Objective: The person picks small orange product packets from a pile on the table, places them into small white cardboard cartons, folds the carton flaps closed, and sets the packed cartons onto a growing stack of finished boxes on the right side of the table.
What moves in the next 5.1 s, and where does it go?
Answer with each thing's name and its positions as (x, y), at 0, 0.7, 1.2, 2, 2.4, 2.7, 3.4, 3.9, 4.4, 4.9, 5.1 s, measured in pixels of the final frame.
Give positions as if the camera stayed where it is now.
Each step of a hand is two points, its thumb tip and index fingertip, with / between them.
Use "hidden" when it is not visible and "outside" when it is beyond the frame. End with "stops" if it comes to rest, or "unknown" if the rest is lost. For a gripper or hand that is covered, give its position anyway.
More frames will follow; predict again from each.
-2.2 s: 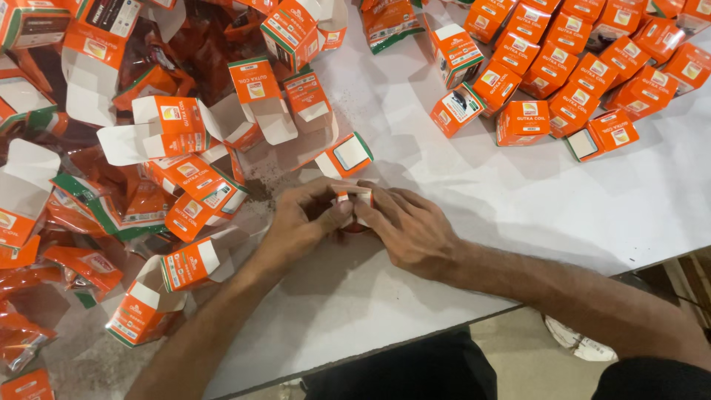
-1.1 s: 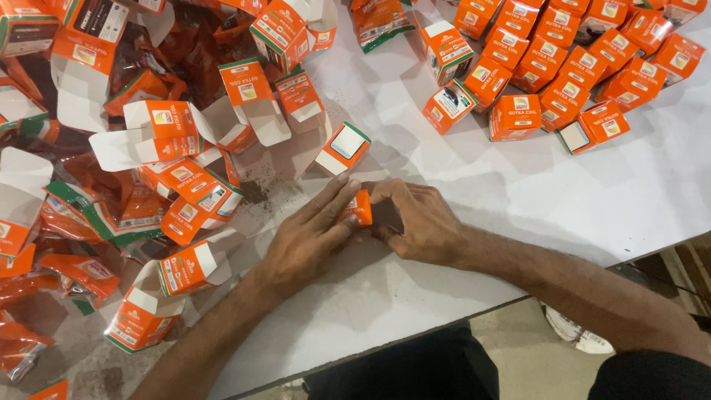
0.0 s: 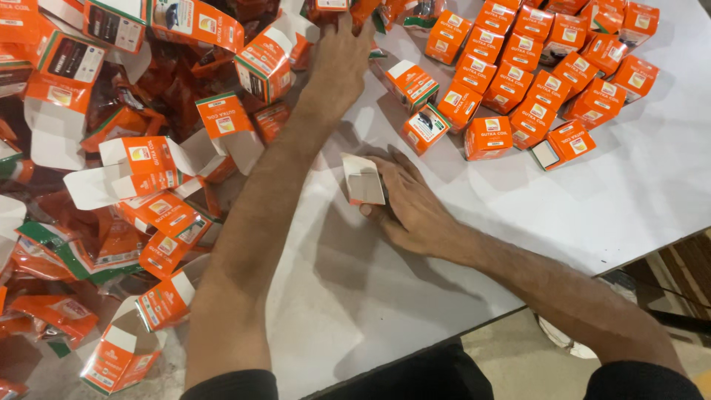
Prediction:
small orange carton: (363, 182) (357, 217) (352, 220) (352, 224) (356, 224) (358, 227) (432, 140) (461, 121) stops
small orange carton: (411, 84) (411, 84) (411, 84) (411, 84) (411, 84) (411, 84) (376, 79) (375, 183) (362, 198) (355, 217) (353, 216)
orange plastic packet: (358, 13) (357, 224) (349, 220) (352, 227) hidden hidden hidden hidden hidden hidden hidden
orange plastic packet: hidden hidden hidden hidden hidden hidden hidden hidden (309, 116) (363, 225) (362, 216)
left hand: (364, 62)/(371, 15) (351, 242)/(356, 233) (348, 223)/(340, 199) (344, 215)/(347, 204) (348, 247)/(350, 228) (351, 259)/(345, 248) (393, 100)/(391, 75) (283, 108)/(267, 87) (312, 130)/(288, 82) (365, 243)/(361, 215) (358, 217)/(353, 202)
right hand: (366, 209)/(368, 161) (378, 244)/(368, 203) (363, 252)/(362, 197) (362, 249)/(373, 231) (368, 245)/(380, 219) (359, 248)/(367, 205) (422, 160)/(443, 113) (368, 204)/(381, 155) (371, 224)/(369, 177) (369, 236)/(364, 195) (361, 243)/(363, 193)

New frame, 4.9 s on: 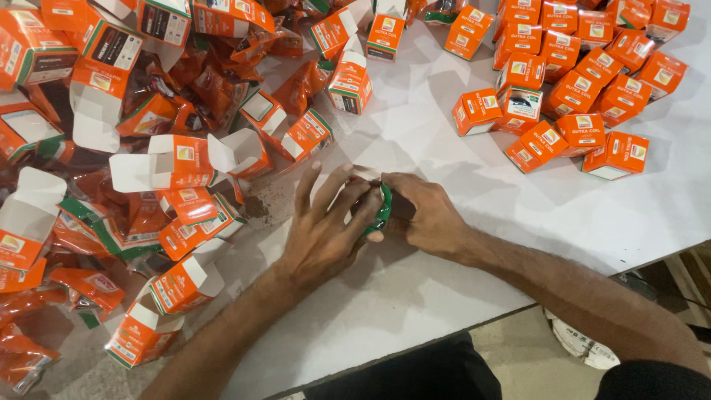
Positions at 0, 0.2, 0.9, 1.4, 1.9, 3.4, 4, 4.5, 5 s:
small orange carton: (369, 200) (367, 198) (361, 200) (366, 204) (368, 204) (447, 80) stops
small orange carton: (306, 136) (306, 136) (306, 136) (306, 136) (306, 136) (376, 196) (366, 200) stops
orange plastic packet: (377, 208) (375, 200) (359, 202) hidden hidden hidden hidden hidden hidden
orange plastic packet: hidden hidden hidden hidden hidden (364, 214) (365, 198) (360, 203) (361, 206)
left hand: (377, 227)/(375, 197) (371, 200)/(367, 185) (342, 204)/(360, 186) (361, 216)/(364, 186) (360, 227)/(359, 215) (362, 231)/(339, 229) (367, 202)/(355, 182) (361, 191)/(350, 187) (356, 202)/(353, 194)
right hand: (381, 221)/(378, 180) (373, 227)/(377, 178) (375, 225)/(366, 192) (374, 224)/(383, 200) (373, 226)/(385, 190) (384, 220)/(372, 179) (372, 231)/(372, 180) (373, 226)/(368, 183) (373, 228)/(372, 201)

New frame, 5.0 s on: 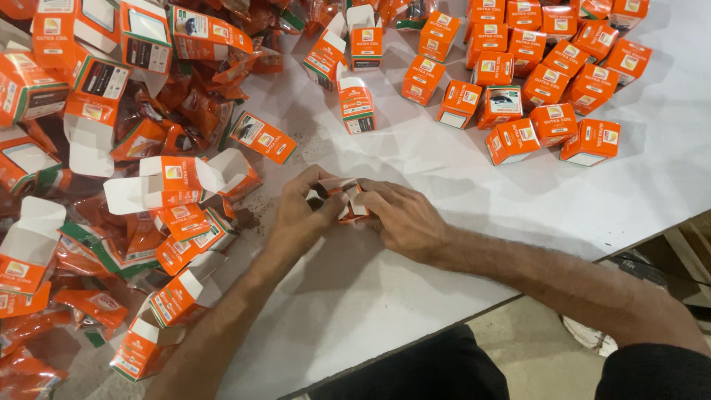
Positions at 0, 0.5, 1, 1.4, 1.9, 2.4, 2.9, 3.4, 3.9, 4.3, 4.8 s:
small orange carton: (350, 202) (354, 204) (393, 150) (437, 113) stops
small orange carton: (357, 106) (357, 106) (357, 106) (390, 127) (355, 174) (350, 195) (346, 202) (343, 203) (343, 205) (344, 209) (350, 208)
orange plastic packet: hidden hidden hidden hidden hidden (247, 93) (353, 207) (341, 202) (338, 206) hidden hidden
left hand: (344, 201)/(342, 194) (344, 224)/(342, 210) (346, 176)/(338, 160) (368, 136)/(362, 118) (236, 104)/(210, 74) (261, 132)/(251, 107) (348, 221)/(340, 196) (340, 197)/(333, 184) (324, 197)/(334, 194) (343, 218)/(344, 192) (345, 226)/(340, 217)
right hand: (362, 225)/(358, 199) (362, 223)/(375, 197) (406, 166)/(402, 132) (402, 145)/(388, 121) (356, 198)/(359, 153) (358, 219)/(358, 175) (372, 223)/(356, 183) (354, 227)/(357, 175) (355, 226)/(347, 196) (354, 227)/(357, 200) (352, 229)/(363, 193)

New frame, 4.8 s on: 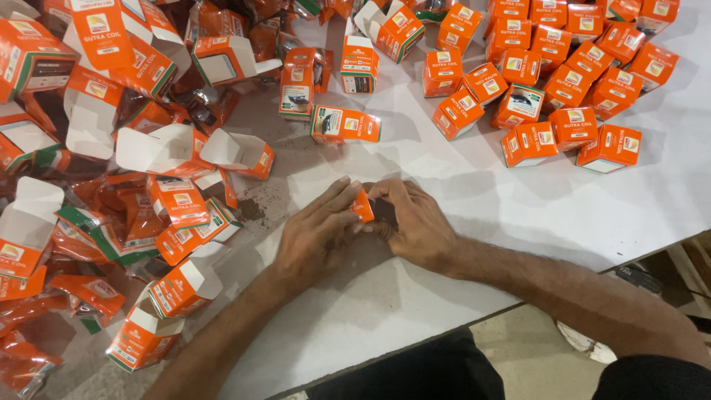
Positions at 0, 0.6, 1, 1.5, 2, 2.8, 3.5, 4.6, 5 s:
small orange carton: (361, 206) (491, 50) (472, 48) stops
small orange carton: (345, 126) (357, 105) (376, 161) (396, 165) (382, 189) (360, 198) (354, 200) (360, 207) (362, 207)
orange plastic packet: (322, 69) (322, 69) (322, 69) (288, 36) (324, 152) (357, 207) (353, 198) hidden hidden
left hand: (357, 225)/(352, 216) (364, 131)/(360, 110) (338, 123)/(348, 132) (325, 85)/(310, 42) (319, 163)/(332, 131) (357, 224)/(364, 196) (352, 191)/(344, 184) (351, 231)/(355, 207) (355, 224)/(346, 225)
right hand: (363, 228)/(376, 192) (413, 132)/(470, 69) (399, 176)/(421, 113) (395, 181)/(386, 144) (367, 220)/(373, 168) (372, 225)/(367, 186) (362, 228)/(367, 180) (375, 222)/(385, 194) (366, 225)/(374, 186)

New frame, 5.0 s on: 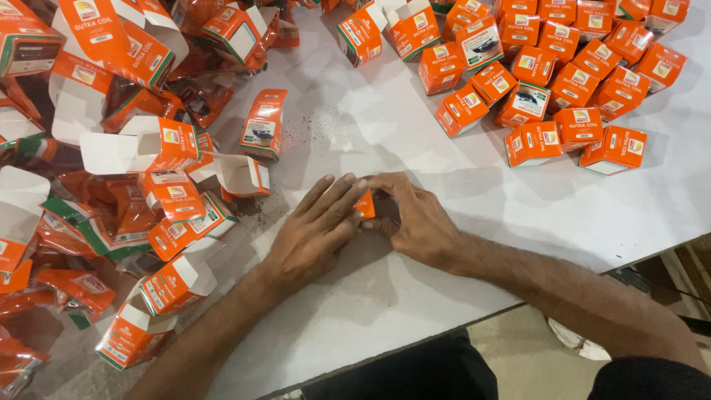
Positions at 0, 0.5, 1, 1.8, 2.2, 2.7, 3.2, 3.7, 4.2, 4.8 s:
small orange carton: (362, 204) (427, 110) stops
small orange carton: (242, 177) (233, 179) (359, 183) (361, 186) (355, 206) (351, 204) (349, 208) (350, 209) (357, 208) (391, 159)
orange plastic packet: hidden hidden hidden (328, 110) (354, 216) (353, 204) (346, 210) hidden hidden hidden
left hand: (355, 222)/(346, 223) (270, 202)/(274, 192) (261, 59)/(225, 55) (338, 122)/(320, 93) (347, 220)/(355, 210) (352, 197)/(333, 164) (335, 210)/(352, 191) (343, 215)/(346, 195) (352, 228)/(351, 216) (302, 210)/(308, 185)
right hand: (366, 223)/(375, 184) (364, 212)/(369, 147) (365, 211)/(364, 158) (367, 215)/(368, 165) (378, 226)/(360, 185) (367, 230)/(367, 169) (373, 233)/(354, 196) (371, 233)/(364, 207) (367, 231)/(369, 182) (391, 179)/(393, 134)

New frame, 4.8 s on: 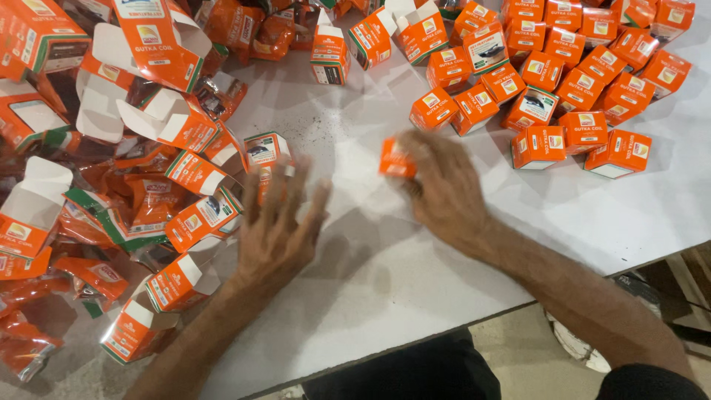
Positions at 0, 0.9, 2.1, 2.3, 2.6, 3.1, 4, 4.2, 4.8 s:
small orange carton: (398, 158) (459, 70) stops
small orange carton: (268, 159) (378, 172) (370, 199) (364, 198) (349, 201) (352, 191) (367, 197) (367, 195) (380, 175)
orange plastic packet: hidden (290, 44) (374, 203) (364, 199) (352, 205) (357, 197) hidden hidden hidden
left hand: (310, 205)/(317, 180) (294, 106)/(300, 54) (365, 200)/(365, 184) (362, 197)/(347, 171) (351, 189)/(347, 182) (351, 187)/(359, 181) (363, 219)/(368, 192) (357, 217)/(361, 192) (345, 218)/(341, 200)
right hand: (398, 177)/(400, 132) (376, 206)/(378, 158) (370, 231)/(368, 181) (370, 231)/(378, 173) (372, 229)/(369, 191) (379, 216)/(365, 175) (382, 218)/(387, 188) (377, 218)/(392, 190) (370, 194)/(371, 139)

